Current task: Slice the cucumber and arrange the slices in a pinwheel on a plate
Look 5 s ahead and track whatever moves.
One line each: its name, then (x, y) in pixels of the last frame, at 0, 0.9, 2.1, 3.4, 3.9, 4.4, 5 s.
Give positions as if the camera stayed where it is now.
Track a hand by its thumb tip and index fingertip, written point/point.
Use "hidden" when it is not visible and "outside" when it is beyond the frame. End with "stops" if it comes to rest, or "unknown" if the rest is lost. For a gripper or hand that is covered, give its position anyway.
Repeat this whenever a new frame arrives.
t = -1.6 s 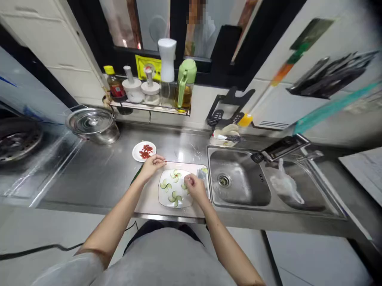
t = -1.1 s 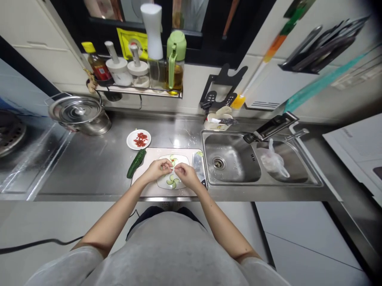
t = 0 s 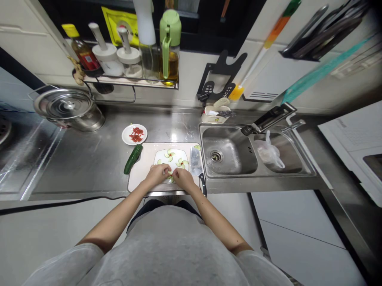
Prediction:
small red chili piece: hidden hidden hidden hidden (157, 154) (163, 167) (160, 165)
left hand: (169, 173)/(170, 172) (169, 174)/(170, 173) (141, 144)/(140, 143) (132, 129)/(133, 131) (157, 154)/(157, 154) (161, 170)/(163, 169) (155, 165)/(157, 162)
right hand: (175, 174)/(174, 176) (174, 173)/(174, 175) (187, 162)/(186, 163) (180, 161)/(180, 163) (177, 162)/(175, 164) (165, 169)/(164, 171) (164, 163)/(164, 165)

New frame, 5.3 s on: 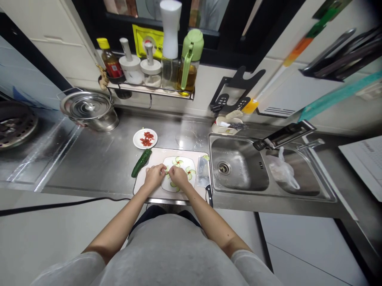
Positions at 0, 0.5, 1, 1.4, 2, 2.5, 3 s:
left hand: (164, 171)/(166, 169) (166, 171)/(167, 170) (166, 171)/(167, 169) (166, 170)/(167, 169) (163, 167)/(164, 166) (159, 179)/(157, 173) (164, 184)/(163, 178)
right hand: (171, 170)/(171, 173) (171, 170)/(171, 172) (171, 170)/(171, 171) (171, 170)/(171, 171) (181, 169)/(180, 170) (196, 189)/(196, 186) (190, 188)/(193, 184)

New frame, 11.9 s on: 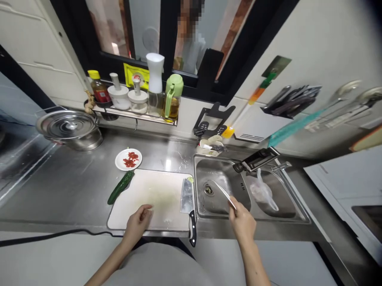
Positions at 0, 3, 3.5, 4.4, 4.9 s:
white square plate: (223, 193) (174, 163) stops
dark green cucumber: (121, 187) (121, 187) (125, 189) (132, 194) (147, 204)
black-handled cleaver: (189, 205) (189, 205) (189, 205) (192, 207) (189, 213)
left hand: (151, 211)/(151, 207) (148, 186)/(144, 176) unknown
right hand: (231, 205)/(229, 197) (185, 164)/(189, 163) (190, 190)/(187, 191) (191, 214)/(193, 207) (190, 219)/(191, 215)

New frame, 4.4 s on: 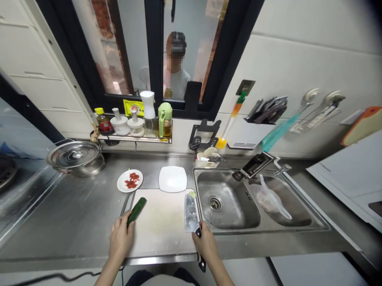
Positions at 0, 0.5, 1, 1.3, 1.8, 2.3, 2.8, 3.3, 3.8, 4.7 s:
dark green cucumber: (133, 215) (148, 224) (147, 223) (149, 225) (147, 218) stops
black-handled cleaver: (193, 221) (191, 226) (184, 219) (181, 217) (168, 218) (165, 220) (163, 221) (163, 220) stops
left hand: (130, 221)/(131, 211) (144, 229)/(147, 220) (152, 228)/(153, 213) (155, 226)/(158, 214) (152, 222)/(156, 213) stops
right hand: (196, 233)/(198, 223) (196, 238)/(196, 234) (188, 229)/(189, 229) (187, 226)/(187, 227) (174, 230)/(174, 231) (172, 233)/(171, 235) (175, 239)/(171, 234) (173, 238)/(170, 237) (172, 234)/(167, 235) unknown

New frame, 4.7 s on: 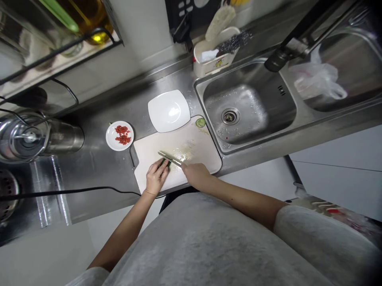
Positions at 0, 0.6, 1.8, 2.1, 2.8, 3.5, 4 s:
dark green cucumber: (161, 165) (161, 165) (162, 172) (162, 174) (162, 174) (160, 167) (160, 166)
black-handled cleaver: (173, 160) (172, 159) (192, 163) (197, 152) (190, 156) (179, 164) (179, 163)
round cucumber slice: hidden hidden hidden (152, 154) (145, 152) stops
left hand: (166, 169)/(168, 160) (166, 168)/(168, 160) (178, 171)/(181, 169) (152, 153)/(150, 151) (149, 154)/(147, 148) (167, 167)/(168, 160) (166, 167)/(167, 160)

